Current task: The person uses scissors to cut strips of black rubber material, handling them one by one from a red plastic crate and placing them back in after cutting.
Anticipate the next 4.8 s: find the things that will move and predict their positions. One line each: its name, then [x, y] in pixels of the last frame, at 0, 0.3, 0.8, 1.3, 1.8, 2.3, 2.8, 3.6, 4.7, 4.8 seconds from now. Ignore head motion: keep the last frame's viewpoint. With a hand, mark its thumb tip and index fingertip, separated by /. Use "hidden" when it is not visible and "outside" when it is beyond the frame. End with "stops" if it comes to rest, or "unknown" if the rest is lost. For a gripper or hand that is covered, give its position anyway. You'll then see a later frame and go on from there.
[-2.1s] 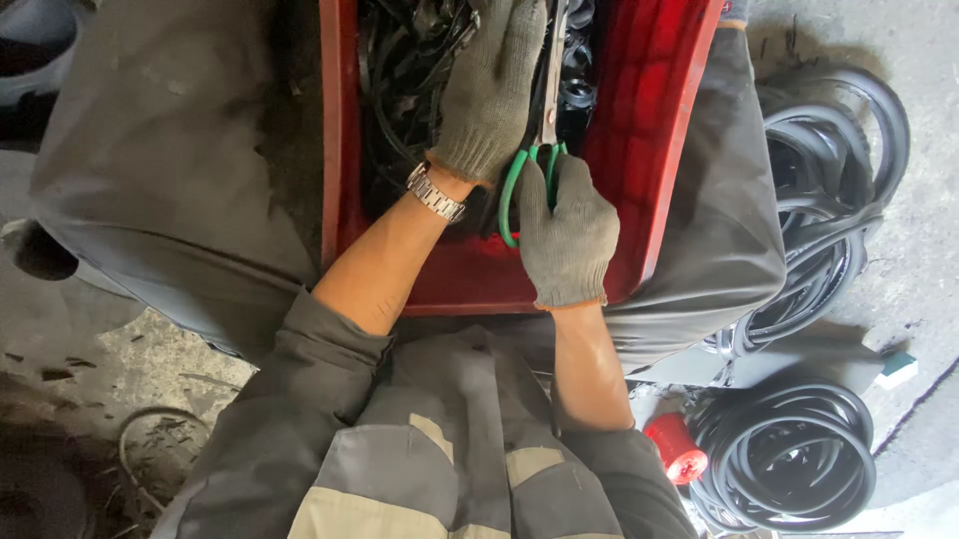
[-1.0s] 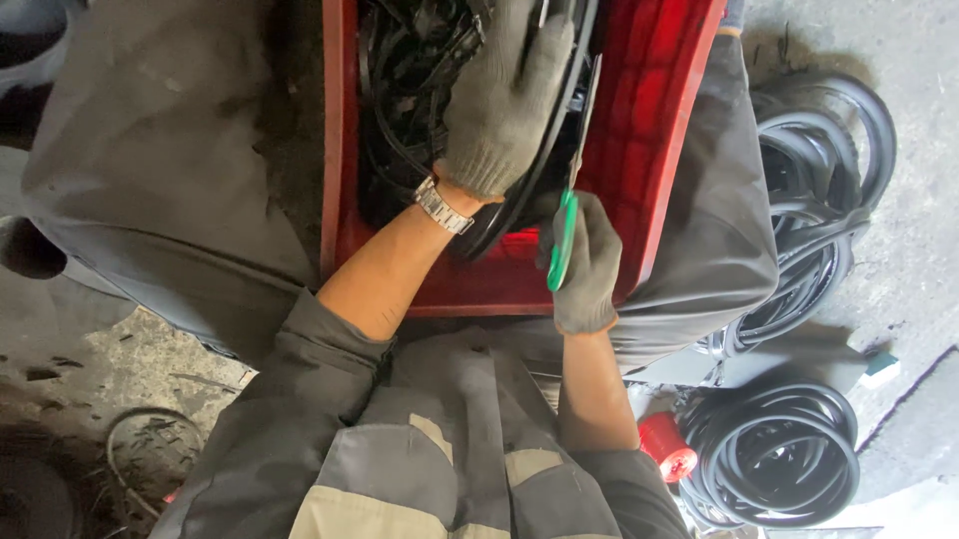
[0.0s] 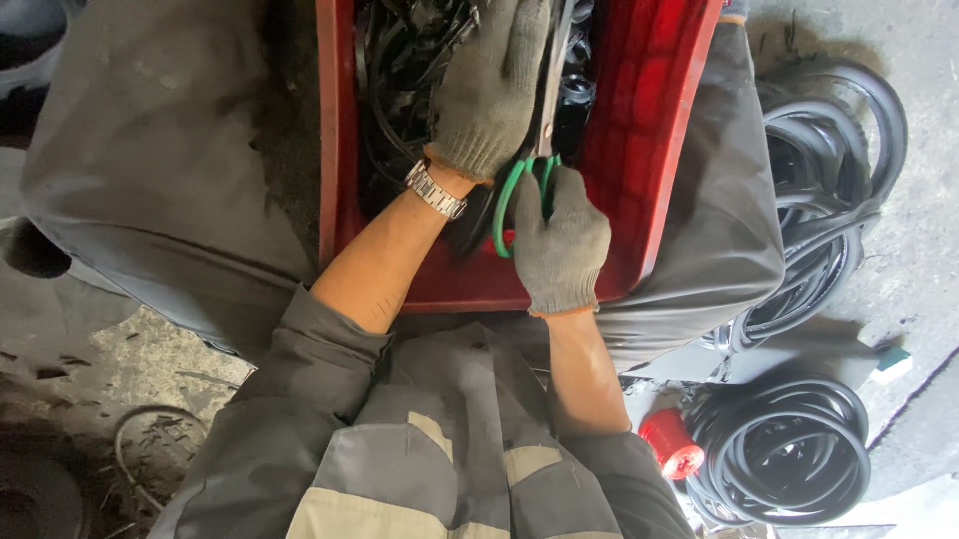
green-handled scissors: [544, 144] [564, 110] [609, 99] [579, 263] [566, 196] [540, 189] [542, 177] [595, 101] [622, 173] [615, 218]
black rubber ring: [533, 105] [540, 104] [556, 114] [674, 129] [560, 95] [557, 93] [554, 93] [566, 101] [627, 117] [670, 120]
left hand: [545, 37]/outside [544, 26]/outside [533, 30]/outside [668, 68]/[675, 46] [579, 48]/[577, 29] [548, 45]/outside [551, 57]/[544, 2] [562, 72]/[563, 20] [677, 48]/[709, 3] [694, 58]/[729, 6]
right hand: [527, 174]/[538, 189] [551, 136]/[561, 155] [613, 125]/[585, 135] [596, 203]/[600, 171] [562, 224]/[541, 223] [520, 225]/[546, 209] [516, 210]/[541, 210] [582, 128]/[587, 140] [632, 188]/[586, 196] [636, 193]/[591, 186]

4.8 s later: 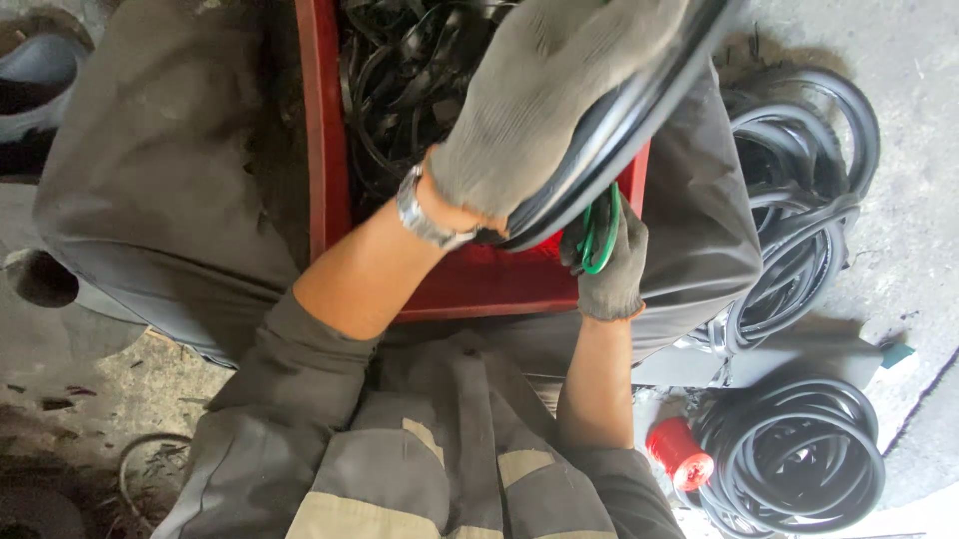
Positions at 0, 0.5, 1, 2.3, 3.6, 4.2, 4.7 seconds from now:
green-handled scissors: [602, 217] [570, 186] [530, 189] [556, 135] [543, 164] [562, 157] [543, 195]
black rubber ring: [629, 117] [574, 92] [535, 97] [532, 114] [541, 110] [533, 126] [547, 125]
left hand: [644, 59]/[671, 10] [572, 88]/[559, 23] [529, 66]/[522, 10] [526, 69]/[518, 21] [535, 84]/[539, 31] [535, 73]/[528, 25] [551, 75]/[545, 16]
right hand: [620, 191]/[578, 188] [570, 210]/[545, 214] [518, 222]/[533, 207] [550, 160]/[552, 156] [529, 191]/[543, 189] [556, 183]/[553, 182] [533, 223]/[538, 217]

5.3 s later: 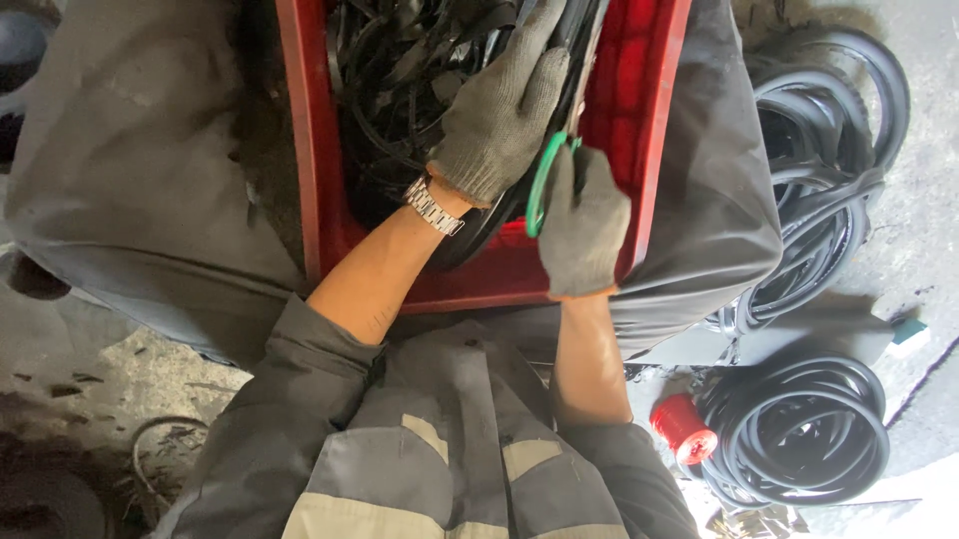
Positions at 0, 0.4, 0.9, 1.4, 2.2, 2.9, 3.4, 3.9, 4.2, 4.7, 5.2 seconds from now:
green-handled scissors: [572, 123] [622, 98] [627, 170] [572, 172] [550, 138] [586, 67] [541, 170] [534, 178] [531, 174] [542, 155] [582, 82]
black rubber ring: [548, 112] [578, 129] [623, 119] [570, 45] [553, 60] [553, 73] [535, 84] [535, 93] [534, 95] [543, 96] [551, 92]
left hand: [562, 59]/outside [567, 85]/[569, 35] [658, 11]/outside [572, 30]/outside [548, 46]/outside [549, 48]/outside [537, 14]/outside [526, 30]/outside [532, 30]/outside [545, 45]/outside [555, 47]/outside
right hand: [564, 153]/[562, 159] [622, 106]/[594, 117] [636, 188]/[596, 186] [565, 204]/[546, 201] [532, 169]/[547, 165] [581, 98]/[573, 104] [537, 204]/[531, 202] [520, 211]/[532, 197] [514, 208]/[529, 196] [525, 188]/[535, 186] [580, 112]/[566, 119]

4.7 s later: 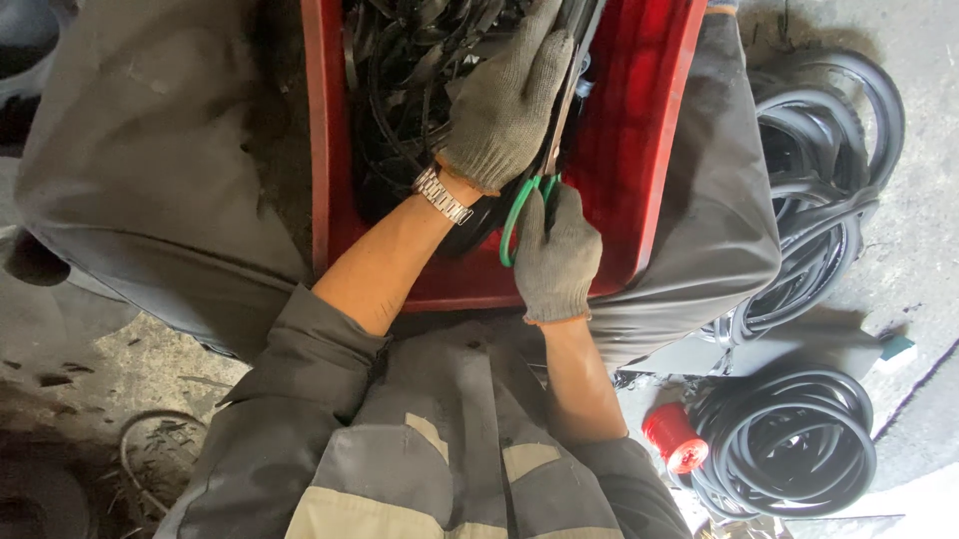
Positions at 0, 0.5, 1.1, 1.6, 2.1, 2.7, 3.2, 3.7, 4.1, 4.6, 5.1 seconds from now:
green-handled scissors: [550, 162] [592, 93] [599, 173] [577, 190] [546, 182] [572, 140] [590, 104] [553, 184] [565, 168] [570, 143] [636, 86]
black rubber ring: [554, 105] [564, 101] [587, 122] [582, 100] [563, 88] [569, 94] [569, 92] [548, 115] [576, 106] [572, 103] [593, 122]
left hand: [559, 56]/outside [570, 58]/outside [631, 14]/outside [605, 28]/outside [562, 40]/outside [571, 53]/[574, 7] [569, 45]/outside [554, 51]/[564, 11] [584, 63]/outside [586, 61]/outside [593, 88]/[595, 25]
right hand: [533, 193]/[542, 192] [589, 121]/[575, 128] [607, 188]/[569, 202] [572, 219]/[553, 225] [527, 214]/[547, 202] [553, 167]/[565, 179] [575, 135]/[577, 140] [541, 218]/[542, 210] [547, 193]/[558, 196] [555, 169]/[563, 175] [628, 114]/[608, 126]

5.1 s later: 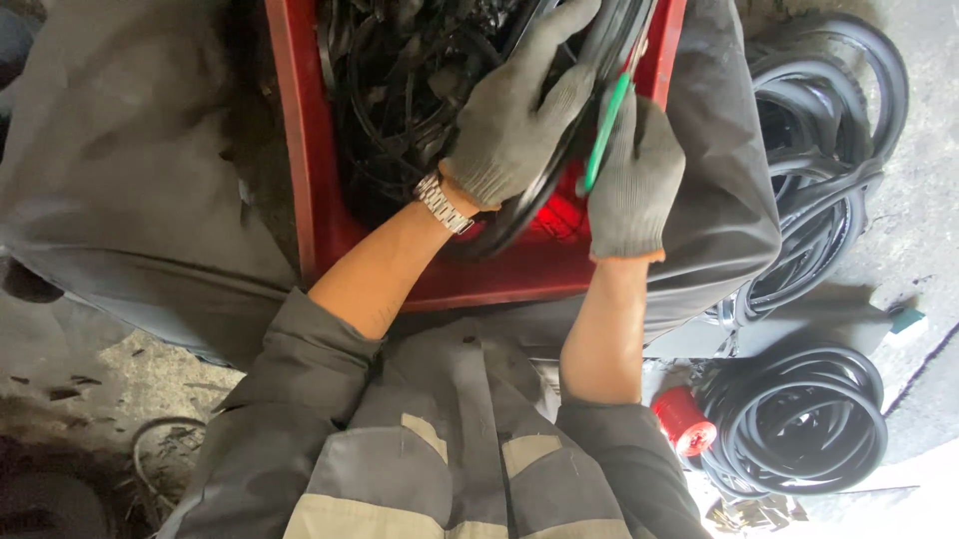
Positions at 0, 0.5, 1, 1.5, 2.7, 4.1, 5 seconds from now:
green-handled scissors: [626, 72] [653, 173] [588, 191] [592, 140] [634, 105] [776, 80] [734, 66]
black rubber ring: [581, 112] [626, 137] [605, 92] [566, 96] [562, 27] [672, 43] [541, 93]
left hand: [580, 76]/[579, 9] [655, 56]/outside [605, 78]/[601, 38] [577, 69]/[570, 33] unknown
right hand: [619, 101]/[599, 115] [639, 195]/[611, 182] [585, 228]/[560, 219] [588, 169]/[591, 163] [598, 116]/[590, 135] outside outside

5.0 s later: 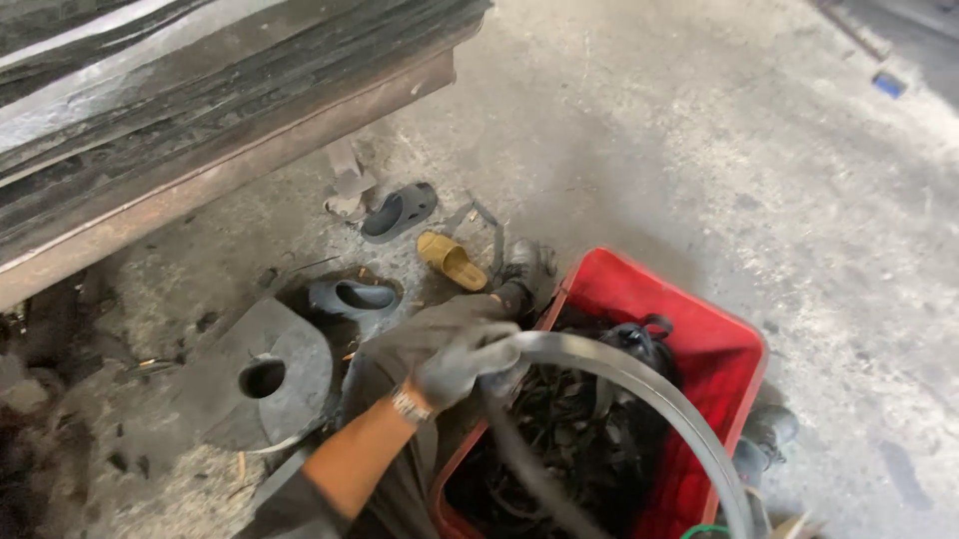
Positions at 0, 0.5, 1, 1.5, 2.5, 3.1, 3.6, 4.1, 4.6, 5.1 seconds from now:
green-handled scissors: [742, 530] [747, 523] [702, 495] [729, 515] [652, 488] [637, 502] [599, 513] [583, 537] [582, 528] [583, 529]
black rubber ring: [617, 449] [572, 466] [576, 443] [626, 413] [651, 396] [625, 378] [609, 386] [595, 413] [594, 419] [596, 422]
left hand: [519, 348]/[528, 366] [482, 384]/[485, 416] [486, 364]/[510, 385] [633, 356]/[658, 381] [665, 319]/[700, 348] [606, 371]/[633, 392] [598, 357]/[627, 379] [588, 370]/[614, 395] [589, 377]/[614, 398] [590, 380]/[614, 403]
right hand: [708, 431]/[687, 432] [710, 440]/[688, 443] [686, 456]/[665, 462] [692, 484]/[675, 493] [637, 506]/[647, 511] [638, 533]/[645, 528] outside/[614, 534] outside outside outside

